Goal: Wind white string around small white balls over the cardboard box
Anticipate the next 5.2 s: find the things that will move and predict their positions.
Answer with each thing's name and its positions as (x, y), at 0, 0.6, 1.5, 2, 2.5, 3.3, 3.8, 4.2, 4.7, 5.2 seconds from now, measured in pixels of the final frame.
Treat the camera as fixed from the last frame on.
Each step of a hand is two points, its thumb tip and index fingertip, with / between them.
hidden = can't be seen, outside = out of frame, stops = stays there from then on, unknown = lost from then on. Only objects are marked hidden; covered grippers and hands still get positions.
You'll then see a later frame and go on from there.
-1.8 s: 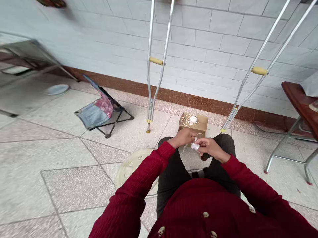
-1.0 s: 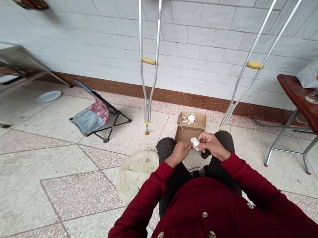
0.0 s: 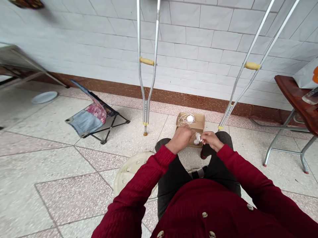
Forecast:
small white ball of string: (197, 138) (196, 141) (195, 125) (197, 125) (194, 139) (194, 131) (194, 131) (195, 133) (198, 130) (194, 135)
left hand: (195, 134)/(195, 138) (193, 134)/(193, 137) (194, 136)/(194, 141) (193, 129)/(191, 132) (192, 129)/(191, 133) (189, 137)/(191, 138) (189, 140)/(190, 140) (185, 137)/(187, 138) (190, 139)/(192, 137) (196, 137)/(197, 130)
right hand: (199, 139)/(201, 138) (197, 142)/(199, 140) (198, 127)/(197, 121) (197, 126)/(199, 123) (195, 140)/(195, 136) (195, 134)/(193, 127) (194, 134)/(194, 127) (195, 136)/(197, 131) (198, 134)/(197, 128) (197, 138)/(194, 129)

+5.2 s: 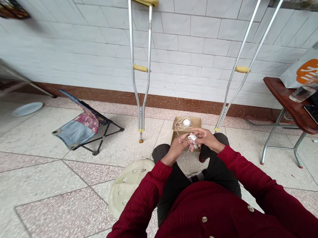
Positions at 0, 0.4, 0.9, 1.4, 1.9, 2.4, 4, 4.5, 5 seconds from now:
small white ball of string: (192, 138) (192, 139) (194, 136) (198, 142) (195, 142) (198, 127) (193, 157) (195, 131) (194, 127)
left hand: (194, 140)/(195, 133) (194, 142)/(194, 136) (196, 150)/(196, 158) (198, 136)/(193, 140) (193, 148)/(194, 154) (196, 139)/(195, 143) unknown
right hand: (194, 142)/(191, 133) (197, 142)/(192, 136) (197, 137)/(195, 136) (196, 143)/(201, 141) (199, 142)/(199, 140) (198, 128)/(201, 128) (195, 153)/(196, 151) (198, 133)/(199, 132) (196, 127)/(198, 126)

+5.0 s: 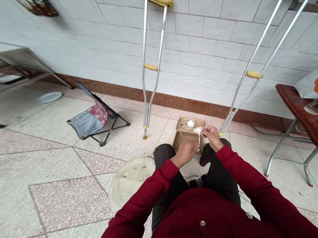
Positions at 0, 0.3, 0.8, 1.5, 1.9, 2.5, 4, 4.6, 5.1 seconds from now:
small white ball of string: (198, 131) (196, 150) (202, 122) (197, 136) (190, 151) (195, 135) (188, 147) (188, 154) (194, 132)
left hand: (199, 145)/(197, 150) (192, 135)/(192, 137) (199, 134)/(199, 138) (196, 140)/(195, 142) (189, 144)/(190, 148) (191, 145)/(192, 150) (187, 134)/(187, 138) (188, 142)/(188, 146) (193, 145)/(192, 151)
right hand: (200, 131)/(202, 130) (198, 148)/(198, 147) (204, 122)/(202, 118) (198, 136)/(200, 134) (194, 152)/(194, 149) (198, 139)/(200, 138) (191, 147)/(194, 145) (191, 155)/(193, 153) (196, 135)/(198, 135)

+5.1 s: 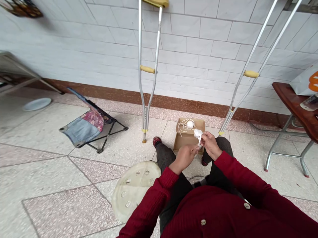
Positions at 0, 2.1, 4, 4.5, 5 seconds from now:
small white ball of string: (198, 134) (188, 145) hidden (194, 142) (201, 143)
left hand: (198, 147)/(197, 153) (193, 150)/(192, 142) unknown

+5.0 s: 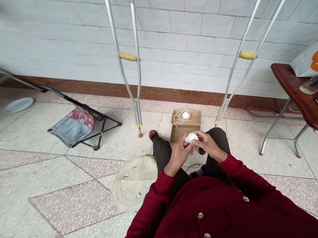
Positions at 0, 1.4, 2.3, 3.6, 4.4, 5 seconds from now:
small white ball of string: (191, 138) (194, 142) (195, 138) (190, 149) (193, 138) (185, 159)
left hand: (195, 143)/(193, 134) (191, 151)/(191, 156) (193, 144)/(192, 148) (188, 139)/(188, 143) (191, 144)/(191, 147) (187, 142)/(188, 146)
right hand: (192, 141)/(190, 135) (193, 142)/(196, 140) (195, 139)/(197, 137) (191, 150)/(194, 147) (193, 140)/(196, 139) (188, 158)/(190, 154)

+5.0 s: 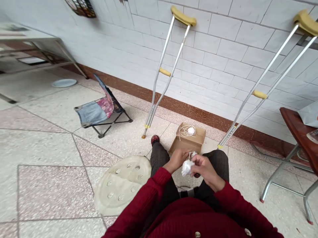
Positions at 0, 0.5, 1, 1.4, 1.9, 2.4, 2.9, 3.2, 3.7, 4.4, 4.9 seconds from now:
small white ball of string: (187, 167) (197, 153) (200, 144) (189, 167) (197, 147) (196, 144) (194, 149) (185, 166) (199, 144) (200, 140) (191, 161)
left hand: (192, 152)/(191, 158) (196, 159)/(195, 164) (198, 156)/(196, 160) (189, 146)/(188, 150) (191, 158)/(189, 163) (195, 155)/(194, 157) (187, 159)/(186, 164) (188, 155)/(187, 159) (193, 161)/(192, 165) (195, 155)/(194, 160) (193, 150)/(192, 153)
right hand: (191, 166)/(193, 164) (200, 154)/(202, 153) (201, 146)/(204, 146) (192, 168)/(194, 164) (199, 151)/(201, 149) (198, 146)/(201, 146) (196, 150)/(196, 146) (188, 166)/(187, 161) (200, 147)/(202, 145) (201, 142)/(204, 141) (193, 163)/(195, 160)

